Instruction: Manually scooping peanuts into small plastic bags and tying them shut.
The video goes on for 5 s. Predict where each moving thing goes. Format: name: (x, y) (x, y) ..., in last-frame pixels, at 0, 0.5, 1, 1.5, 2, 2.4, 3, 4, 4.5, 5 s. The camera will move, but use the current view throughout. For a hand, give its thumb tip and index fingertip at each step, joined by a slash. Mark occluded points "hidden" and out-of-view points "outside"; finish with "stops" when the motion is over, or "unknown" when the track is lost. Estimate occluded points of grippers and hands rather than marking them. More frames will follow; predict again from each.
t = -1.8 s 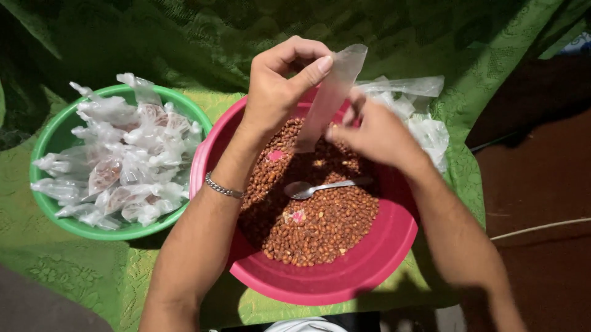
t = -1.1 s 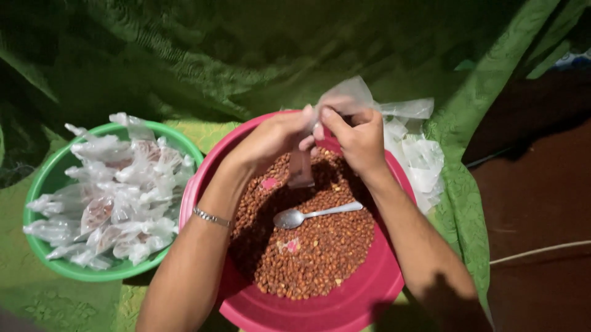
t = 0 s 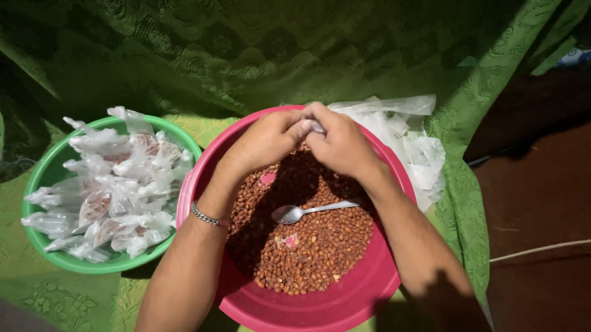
small clear plastic bag: (313, 126) (304, 128) (316, 152) (313, 147) (296, 148) (309, 115) (296, 117) (324, 140) (320, 140) (311, 140)
left hand: (313, 125)/(309, 140) (301, 121)/(297, 138) (321, 134)/(319, 112) (321, 138)/(332, 129) (302, 148)/(297, 157) (310, 112)/(308, 120) (297, 101)/(300, 101) (316, 130)/(323, 113) (308, 124)/(308, 112) (300, 129)/(298, 123)
right hand: (306, 133)/(299, 123) (308, 123)/(304, 126) (316, 113)/(303, 112) (322, 130)/(318, 122) (302, 134)/(299, 126) (320, 114)/(323, 103) (296, 122)/(290, 109) (321, 125)/(319, 122) (314, 130)/(317, 132) (307, 149)/(305, 143)

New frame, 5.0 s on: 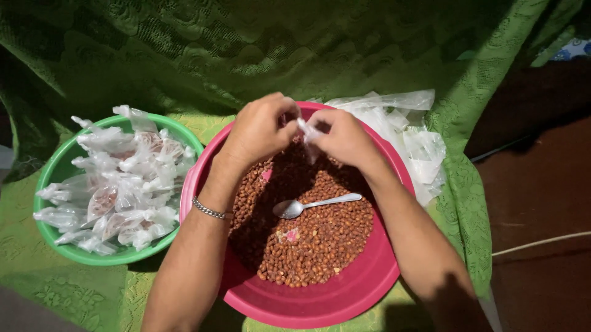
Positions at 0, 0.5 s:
small clear plastic bag: (308, 136) (288, 136)
left hand: (298, 126)/(296, 120) (279, 130)/(274, 126)
right hand: (305, 145)/(303, 140) (285, 152)/(277, 121)

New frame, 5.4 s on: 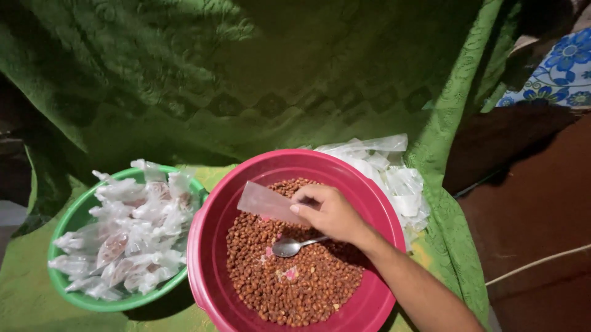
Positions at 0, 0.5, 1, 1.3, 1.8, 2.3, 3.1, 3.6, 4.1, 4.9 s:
small clear plastic bag: (272, 204) (275, 203) (290, 188) (318, 173) (274, 155) (303, 178) (309, 183) (303, 182) (307, 202) (310, 214)
metal spoon: (300, 244) (300, 244) (300, 244) (300, 244) (294, 246) (286, 240) (270, 236) (266, 244) (355, 231) (361, 225)
right hand: (295, 210)/(292, 207) (296, 210)/(295, 207) (300, 197)/(300, 195) (323, 172)/(324, 174) (311, 242)/(313, 235) (315, 239)/(315, 233) (292, 243)/(302, 241) (285, 244)/(291, 245) (385, 239)/(384, 248) (388, 226)/(391, 236)

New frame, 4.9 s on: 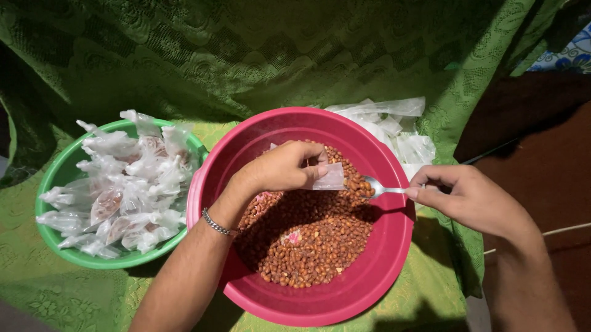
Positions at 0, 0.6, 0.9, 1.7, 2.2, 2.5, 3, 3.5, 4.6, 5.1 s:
small clear plastic bag: (320, 176) (322, 180) (324, 179) (317, 137) (301, 113) (292, 122) (304, 131) (305, 141) (332, 174) (338, 164)
metal spoon: (382, 190) (373, 187) (366, 179) (360, 123) (356, 115) (342, 146) (289, 206) (282, 232) (399, 182) (383, 161)
left hand: (322, 171)/(320, 172) (325, 171)/(321, 174) (329, 167)/(325, 170) (319, 125)/(318, 127) (294, 104)/(293, 105) (286, 98)/(285, 96) (304, 109)/(303, 106) (311, 116)/(311, 116) (340, 161)/(337, 165) (337, 155)/(337, 155)
right hand: (407, 191)/(408, 203) (399, 188)/(401, 199) (391, 180)/(396, 179) (402, 132)/(405, 136) (388, 122)/(397, 118) (368, 151)/(368, 148) (307, 208)/(309, 204) (300, 228)/(302, 227) (436, 188)/(431, 191) (416, 169)/(422, 156)

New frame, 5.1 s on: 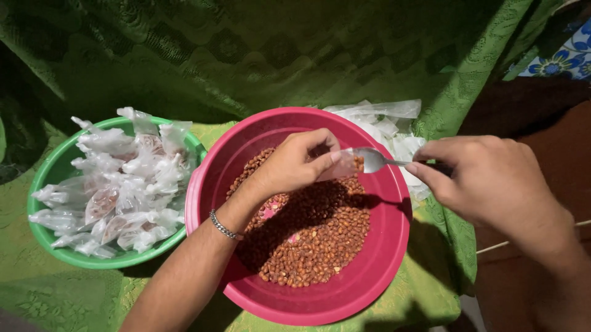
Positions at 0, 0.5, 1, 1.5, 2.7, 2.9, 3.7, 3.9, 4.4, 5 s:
small clear plastic bag: (338, 164) (325, 141) (301, 128) (299, 120) (329, 111) (330, 105) (294, 127) (295, 137) (299, 137) (305, 151)
metal spoon: (382, 161) (380, 131) (307, 199) (303, 202) stops
left hand: (336, 155)/(336, 155) (320, 131)/(319, 135) (296, 102)/(296, 99) (293, 101)/(292, 96) (312, 120)/(307, 141) (303, 124)/(294, 136) (292, 116)/(294, 134) (298, 127)/(297, 145) (306, 141)/(298, 149) (313, 139)/(320, 132)
right hand: (415, 169)/(420, 157) (418, 141)/(425, 139) (329, 198)/(333, 196) (299, 137)/(304, 143) (339, 90)/(339, 85) (346, 97)/(386, 55) (308, 132)/(304, 143) (304, 138)/(302, 143) (310, 118)/(306, 131) (310, 134)/(309, 140)

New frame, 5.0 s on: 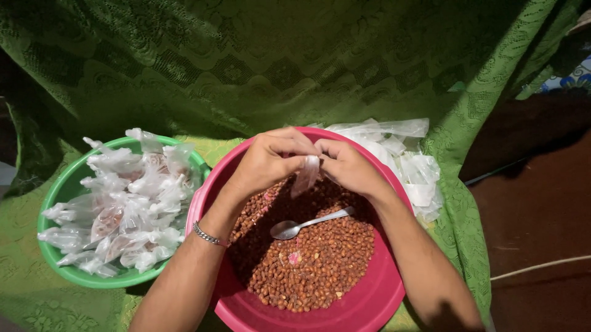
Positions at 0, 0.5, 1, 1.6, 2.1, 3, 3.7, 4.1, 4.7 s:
small clear plastic bag: (307, 174) (306, 178) (300, 165) (297, 148) (302, 146) (316, 161) (313, 160) (310, 171) (244, 115)
left hand: (314, 164)/(320, 157) (309, 173)/(299, 170) (297, 167)/(293, 173) (305, 147)/(303, 145) (306, 148)/(307, 146) (314, 156)/(319, 143) (309, 149)/(312, 141) (298, 137)/(300, 133) (228, 105)/(230, 101)
right hand: (312, 156)/(312, 162) (311, 160)/(311, 171) (310, 157)/(311, 165) (300, 162)/(303, 167) (311, 149)/(309, 139) (322, 150)/(318, 148) (318, 159)/(316, 157) (309, 164)/(308, 164) (307, 159)/(305, 143)

